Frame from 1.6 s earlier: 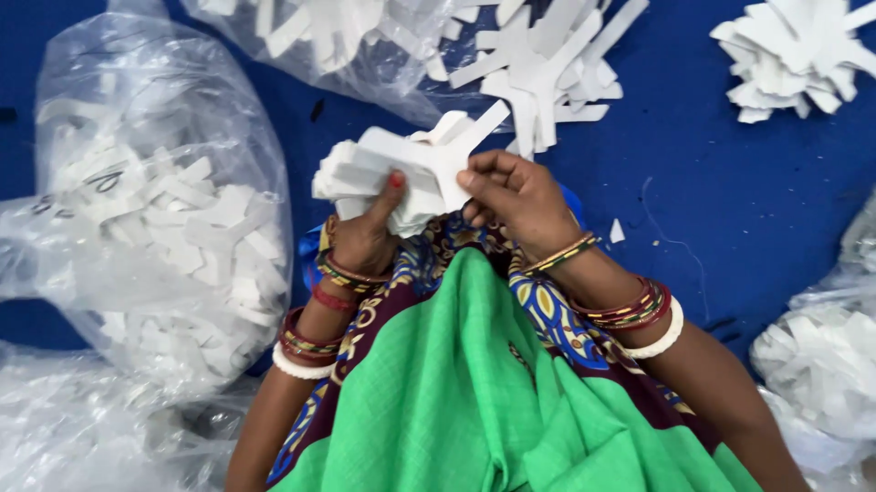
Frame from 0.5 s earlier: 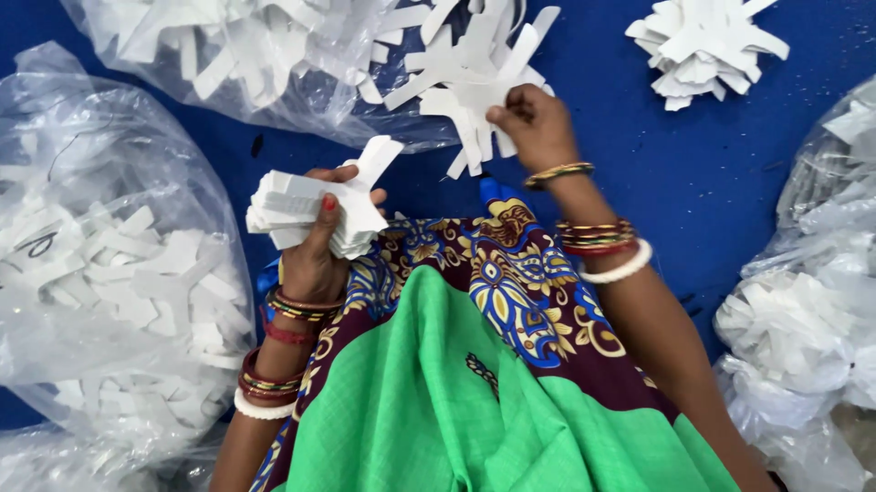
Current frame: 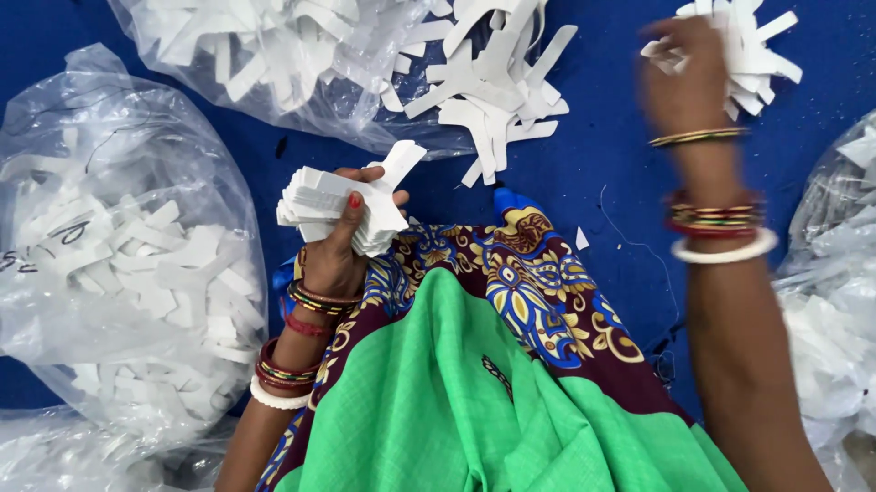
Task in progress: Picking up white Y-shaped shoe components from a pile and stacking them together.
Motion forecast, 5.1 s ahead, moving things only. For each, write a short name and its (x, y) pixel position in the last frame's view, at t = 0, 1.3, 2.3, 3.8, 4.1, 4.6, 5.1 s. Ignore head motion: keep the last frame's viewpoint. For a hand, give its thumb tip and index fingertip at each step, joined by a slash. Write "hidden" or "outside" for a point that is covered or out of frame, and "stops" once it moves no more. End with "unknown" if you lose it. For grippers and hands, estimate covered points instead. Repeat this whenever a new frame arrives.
stack of white Y-shaped pieces: (349, 201) (349, 207) (348, 206) (299, 223) (310, 228) (341, 187) (352, 199)
white Y-shaped piece: (746, 48) (762, 58) (791, 40) (780, 36) stops
left hand: (355, 196)/(362, 172) (359, 200)/(363, 176) (359, 199)/(363, 175) (308, 232)/(312, 196) (317, 228)/(319, 201) (355, 189)/(350, 162) (368, 193)/(378, 170)
right hand: (661, 66)/(666, 38) (715, 114)/(704, 91) (783, 51)/(790, 45) (332, 243)/(326, 195) (401, 193)/(394, 183) (475, 108)/(480, 66) (497, 111)/(506, 81)

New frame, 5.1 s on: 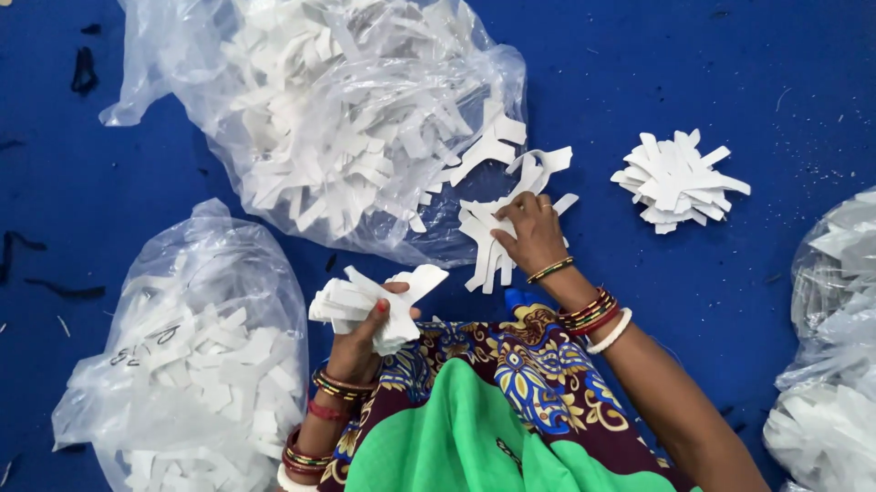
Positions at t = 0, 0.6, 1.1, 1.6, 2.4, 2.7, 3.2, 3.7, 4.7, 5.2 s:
stack of white Y-shaped pieces: (372, 305) (371, 303) (375, 297) (400, 294) (398, 307) (408, 314) (409, 313) (410, 309) (395, 290) (375, 278)
white Y-shaped piece: hidden (530, 234) (527, 230) (550, 230) (429, 327) (439, 323) (443, 322) (430, 315) hidden hidden
white Y-shaped piece: (538, 167) (538, 167) (538, 167) (538, 167) (538, 167) (567, 170) (609, 174) (684, 192) stops
white Y-shaped piece: hidden hidden hidden hidden (490, 229) (490, 229) (490, 229) (490, 229) (493, 231) (391, 277)
left hand: (384, 300)/(395, 283) (375, 298)/(383, 292) (385, 292)/(388, 284) (410, 298)/(417, 283) (406, 312)/(417, 292) (412, 319)/(417, 296) (426, 327)/(420, 301) (431, 333)/(428, 302) (410, 294)/(416, 267) (387, 279)/(388, 254)
right hand: (495, 237)/(500, 216) (526, 224)/(536, 220) (531, 243)/(538, 226) (568, 234)/(577, 205) (516, 205)/(517, 187) (572, 172)/(600, 133) (629, 176)/(627, 170) (753, 197)/(767, 201) (490, 243)/(494, 230) (505, 216)/(497, 200)

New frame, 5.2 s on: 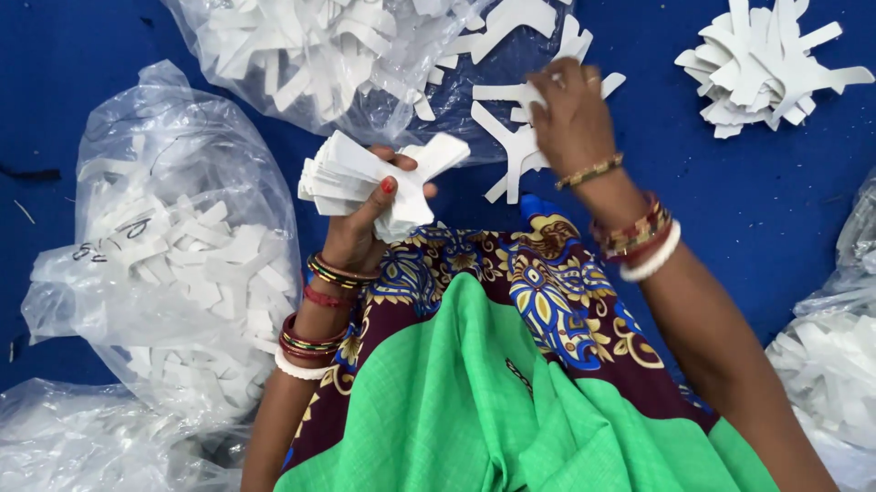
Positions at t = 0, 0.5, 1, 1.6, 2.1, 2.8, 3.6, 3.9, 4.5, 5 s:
stack of white Y-shaped pieces: (376, 182) (378, 175) (391, 172) (403, 183) (380, 191) (387, 195) (386, 192) stops
white Y-shaped piece: (541, 93) (534, 92) (458, 130) (448, 185) (798, 40) (781, 64) hidden hidden hidden hidden
white Y-shaped piece: hidden hidden (562, 72) (562, 72) (562, 72) (582, 90) (766, 63) hidden hidden hidden
white Y-shaped piece: hidden hidden hidden hidden hidden hidden (560, 91) (550, 93) (765, 52) hidden
left hand: (392, 184)/(391, 153) (390, 173)/(392, 143) (411, 173)/(410, 135) (427, 188)/(436, 155) (397, 189)/(399, 159) stops
right hand: (534, 108)/(525, 86) (561, 89)/(558, 75) (494, 151)/(494, 139) (458, 190)/(446, 156) (774, 73)/(777, 73) (563, 101)/(575, 86) (635, 102)/(638, 94) (555, 85)/(574, 75) (797, 71)/(826, 47) (592, 106)/(582, 79)

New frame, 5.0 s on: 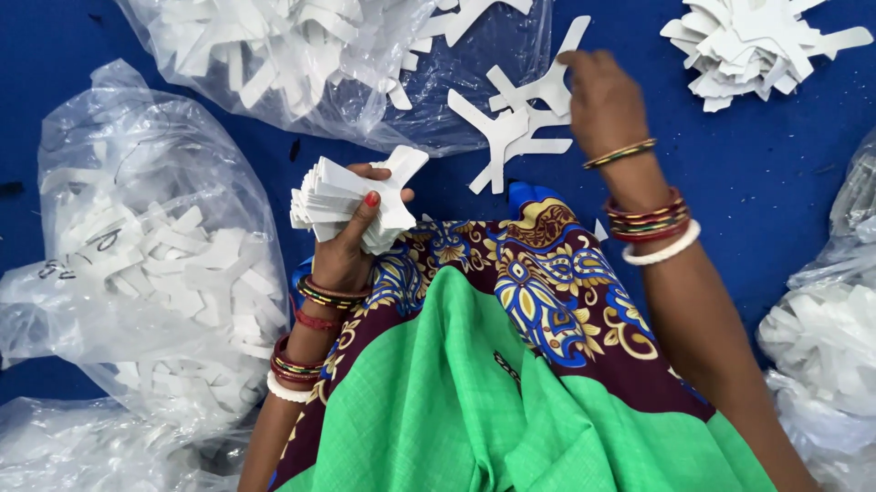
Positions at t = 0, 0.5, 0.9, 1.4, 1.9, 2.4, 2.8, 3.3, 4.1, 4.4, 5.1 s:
stack of white Y-shaped pieces: (356, 195) (349, 197) (353, 195) (349, 197) (353, 199) (355, 198) (350, 197) (360, 196) (355, 196) (344, 206) (324, 223)
white Y-shaped piece: (552, 85) (593, 55) (754, 40) hidden hidden hidden hidden hidden hidden hidden hidden
white Y-shaped piece: (526, 119) (526, 119) (526, 119) (529, 111) (780, 30) (769, 41) hidden hidden hidden hidden hidden
white Y-shaped piece: (498, 131) (498, 131) (498, 131) (498, 131) (498, 131) (528, 124) (512, 126) (393, 181) (378, 190) hidden hidden
white Y-shaped piece: hidden (519, 145) (519, 145) (519, 145) (519, 145) (519, 145) (519, 145) (519, 145) (495, 107) (375, 202) (347, 222)
left hand: (374, 197)/(372, 168) (369, 194)/(366, 166) (371, 192)/(367, 163) (371, 195)/(363, 165) (372, 196)/(364, 167) (373, 194)/(366, 164) (370, 195)/(365, 164) (385, 199)/(380, 174) (369, 199)/(367, 171) (361, 208)/(354, 182) (346, 223)/(337, 198)
right hand: (571, 90)/(560, 61) (603, 71)/(606, 56) (687, 97)/(725, 82) (522, 108)/(528, 78) (778, 37)/(801, 18) (532, 134)/(537, 103) (528, 126)/(538, 118) (432, 179)/(440, 174) (505, 137)/(523, 130) (418, 222)/(403, 216) outside

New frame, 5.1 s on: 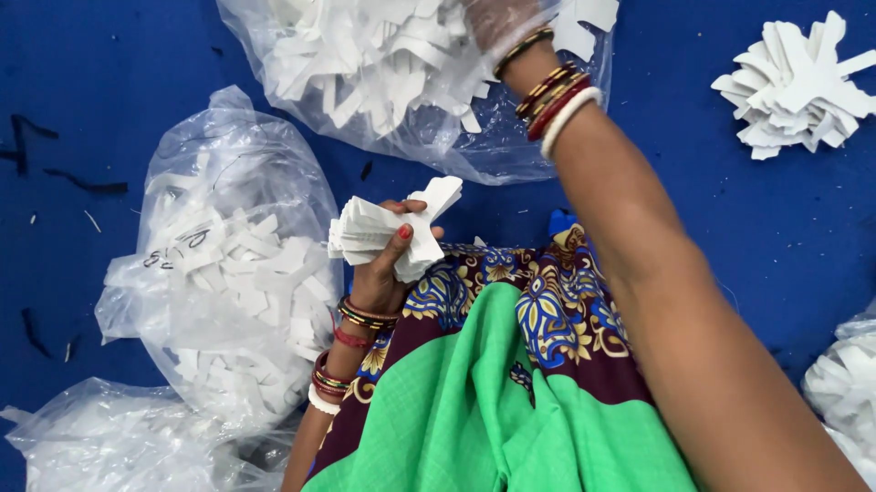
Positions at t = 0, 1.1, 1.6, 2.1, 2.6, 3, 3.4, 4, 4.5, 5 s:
stack of white Y-shaped pieces: (390, 230) (407, 51) (378, 75) (379, 209) (408, 207) (415, 227) (420, 227) (421, 225) (405, 219) (405, 225)
clear plastic bag of white pieces: (390, 68) (361, 37) (343, 99) stops
loose bunch of white Y-shaped pieces: hidden (545, 101) (535, 99) (512, 116) stops
white Y-shaped piece: hidden hidden hidden (533, 130) (525, 118) (442, 219) (448, 228) (452, 222) hidden hidden
white Y-shaped piece: hidden hidden hidden hidden hidden hidden (525, 128) (515, 127) (487, 171) (431, 219)
left hand: (409, 231)/(404, 210) (408, 93)/(405, 34) (409, 93)/(392, 65) (388, 206)/(393, 184) (420, 206)/(428, 187) (444, 234)/(453, 195) (439, 241)/(439, 214) (443, 235)/(441, 204) (432, 223)/(432, 191) (428, 232)/(432, 198)
right hand: (485, 18)/(490, 16) (582, 138)/(529, 108) (564, 155)/(515, 114) (557, 144)/(564, 121) (538, 142)/(540, 128) (467, 214)/(462, 207) (508, 192)/(510, 177) (493, 128)/(523, 97) (515, 162)/(514, 146) (492, 182)/(496, 168)

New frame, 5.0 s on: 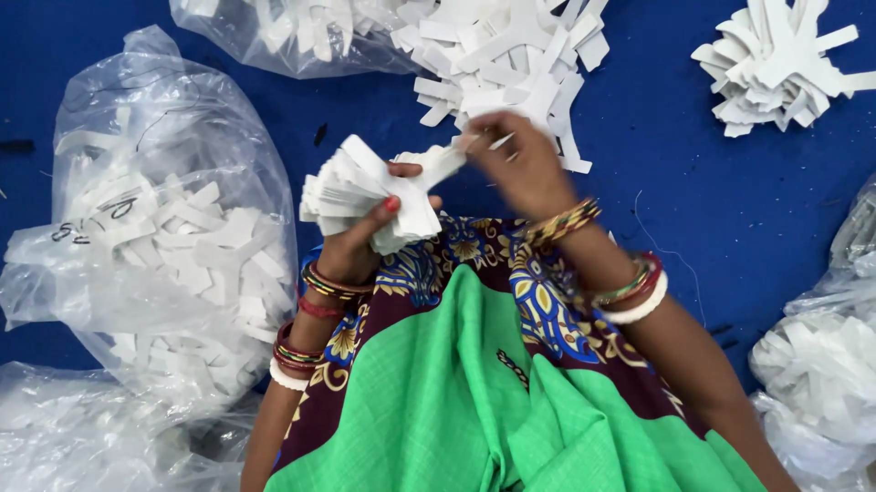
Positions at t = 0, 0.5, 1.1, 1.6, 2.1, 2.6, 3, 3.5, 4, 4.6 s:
stack of white Y-shaped pieces: (372, 194) (351, 193) (377, 192) (401, 200) (361, 191) (367, 191) (369, 196) (375, 192) (372, 195) (368, 200)
white Y-shaped piece: (527, 96) (551, 96) (424, 173) (440, 193) (393, 182) hidden hidden hidden hidden hidden
white Y-shaped piece: hidden hidden (570, 104) (570, 104) (565, 107) (612, 72) (407, 183) (408, 186) hidden hidden
white Y-shaped piece: hidden hidden hidden hidden hidden (548, 98) (548, 98) (543, 100) (802, 61) (818, 79)
left hand: (400, 203)/(404, 163) (379, 204)/(366, 169) (410, 200)/(406, 159) (429, 218)/(429, 182) (385, 203)/(371, 169) (389, 198)/(380, 165) (403, 203)/(395, 163) (399, 201)/(391, 168) (382, 193)/(387, 172) (385, 196)/(387, 175)
right hand: (470, 147)/(475, 131) (563, 109)/(573, 88) (445, 177)/(444, 167) (440, 195)/(454, 204) (557, 128)/(564, 91) (620, 101)/(622, 75) (430, 217)/(412, 185) (551, 112)/(543, 82) (821, 77)/(821, 61) (579, 68)/(574, 45)

